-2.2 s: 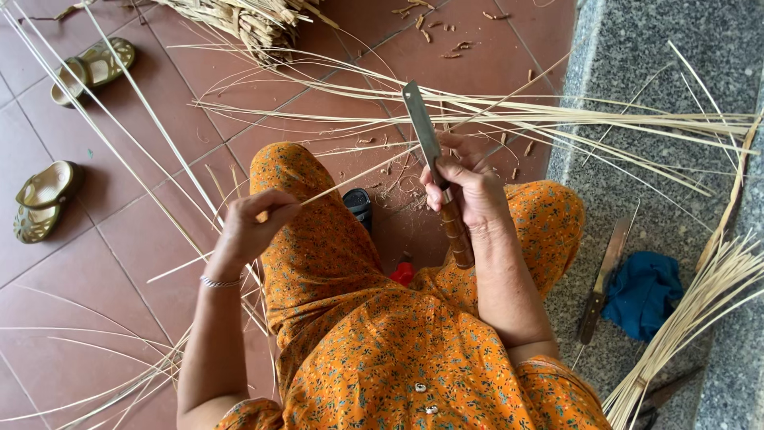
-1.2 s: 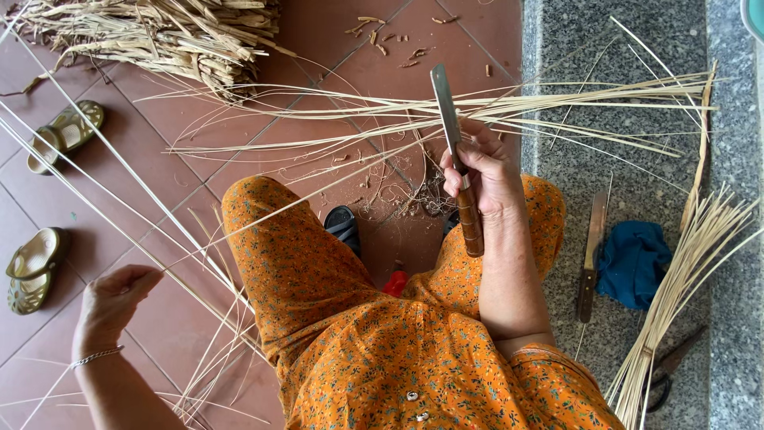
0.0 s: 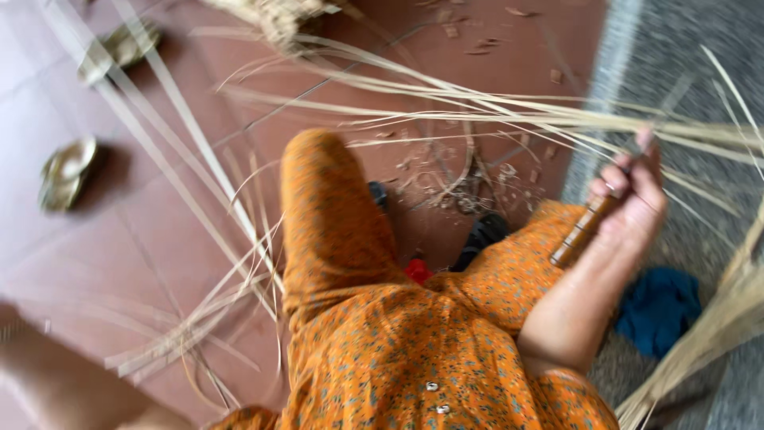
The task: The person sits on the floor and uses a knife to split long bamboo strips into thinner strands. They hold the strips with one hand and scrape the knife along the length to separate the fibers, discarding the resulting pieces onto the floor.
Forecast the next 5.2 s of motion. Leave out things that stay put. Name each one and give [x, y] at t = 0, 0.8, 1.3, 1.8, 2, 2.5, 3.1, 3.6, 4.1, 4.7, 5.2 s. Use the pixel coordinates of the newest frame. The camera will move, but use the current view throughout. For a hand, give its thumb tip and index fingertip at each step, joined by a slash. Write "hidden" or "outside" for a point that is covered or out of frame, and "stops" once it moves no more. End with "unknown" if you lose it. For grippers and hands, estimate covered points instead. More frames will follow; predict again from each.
broad-bladed knife with ridged wooden handle: [621, 177] [606, 166] [617, 172] [627, 196] [614, 205] [501, 193] [516, 173] [456, 184] [482, 176] [516, 175] [507, 179]
thin bamboo strip: [84, 332] [163, 336] hidden hidden hidden hidden hidden hidden hidden hidden hidden
long flat bamboo strip: [477, 135] [477, 135] [477, 135] [477, 135] [444, 108] [472, 79] [535, 122] [531, 142] [565, 131] [553, 129] [554, 140]
left hand: outside [140, 334]/[150, 339] [205, 239]/[203, 238] [379, 143]/[379, 136] [390, 133]/[393, 130] [417, 93]/[412, 91] [335, 113]/[334, 114] [398, 156]/[400, 131] [404, 144]/[408, 138] [451, 148]/[453, 144] [465, 159]/[468, 154]
right hand: [646, 155]/[652, 135] [622, 126]/[610, 132] [633, 143]/[618, 134] [651, 178]/[645, 162] [643, 188]/[641, 167] [526, 174]/[501, 144] [533, 152]/[523, 125] [462, 172]/[453, 151] [488, 168]/[488, 145] [520, 167]/[539, 124] [513, 171]/[518, 140]

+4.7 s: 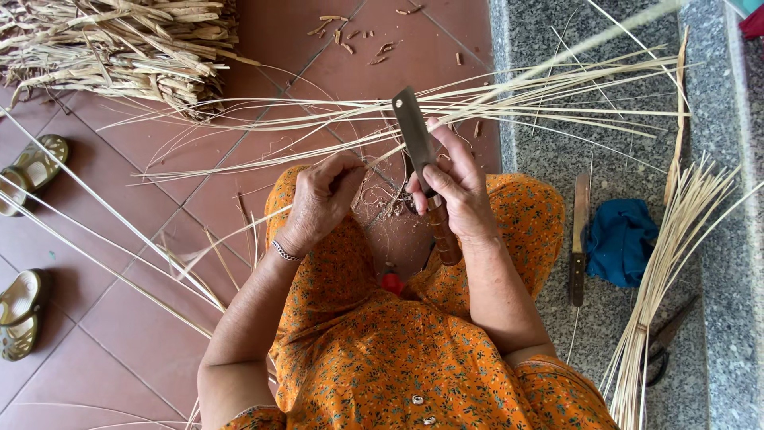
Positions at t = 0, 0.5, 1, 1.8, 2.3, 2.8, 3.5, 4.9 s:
broad-bladed knife with ridged wooden handle: [427, 177] [422, 182] [433, 187] [482, 172] [514, 165] [437, 186] [469, 174] [522, 181]
long flat bamboo strip: [424, 135] [431, 144] [445, 152] [425, 162] [419, 157] [415, 162] [391, 176] [333, 156]
left hand: [360, 172]/[360, 167] [377, 178]/[378, 172] [372, 188]/[376, 182] [327, 194]/[330, 187] [299, 191]/[303, 182] [400, 171]/[401, 168] [365, 187]/[368, 182] [303, 159]/[306, 157]
right hand: [426, 169]/[429, 121] [423, 173]/[418, 143] [435, 178]/[427, 153] [485, 159]/[485, 141] [516, 152]/[517, 139] [441, 171]/[439, 160] [470, 160]/[470, 156] [542, 177]/[537, 137]

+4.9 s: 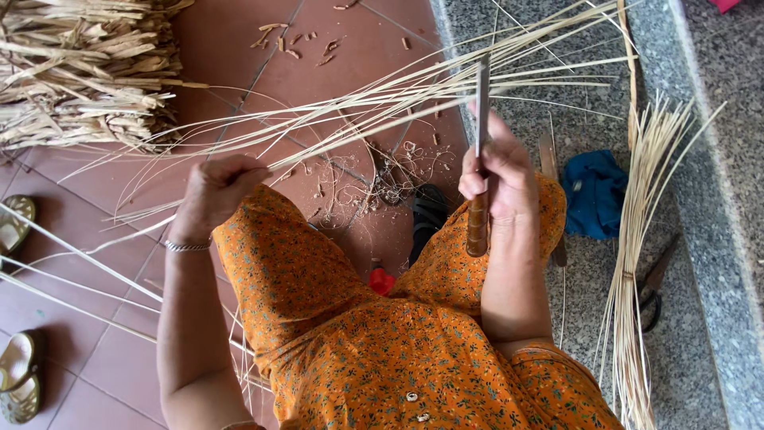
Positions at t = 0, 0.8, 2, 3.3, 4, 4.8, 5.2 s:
broad-bladed knife with ridged wooden handle: [480, 158] [462, 156] [381, 199] [376, 163] [364, 177] [345, 212] [354, 194]
long flat bamboo strip: [272, 168] [259, 165] [419, 54] [375, 128] [375, 126] [383, 117] [372, 135]
left hand: [262, 175]/[265, 172] [297, 167]/[294, 164] [336, 181]/[339, 166] [239, 274]/[238, 269] [244, 271]/[244, 262] [304, 220]/[301, 214] [285, 237]/[281, 234]
right hand: [498, 151]/[486, 111] [469, 137]/[462, 108] [380, 187]/[363, 156] [369, 151]/[365, 142] [360, 168]/[353, 160] [337, 194]/[333, 188] [354, 175]/[348, 169]

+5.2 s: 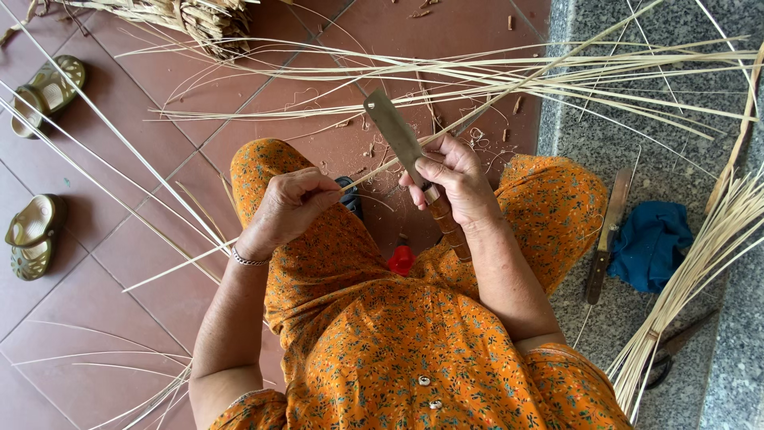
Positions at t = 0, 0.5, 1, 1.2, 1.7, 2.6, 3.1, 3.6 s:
broad-bladed knife with ridged wooden handle: [419, 176] [491, 140] [430, 185] [396, 196] [408, 190] [441, 181] [409, 181] [465, 162]
long flat bamboo strip: [460, 122] [448, 131] [463, 56] [459, 65] [441, 39] [463, 108] [442, 118] [426, 139]
left hand: [337, 197]/[334, 192] [290, 209]/[290, 206] [351, 167]/[357, 160] [364, 166]/[370, 160] [354, 153]/[360, 153] [345, 185]/[344, 182] [353, 178]/[355, 169] [305, 193]/[305, 188]
right hand: [426, 157]/[422, 149] [489, 123]/[486, 117] [435, 175]/[411, 129] [399, 184]/[388, 144] [412, 174]/[400, 146] [438, 155]/[419, 137] [415, 167]/[405, 149] [473, 140]/[461, 127]

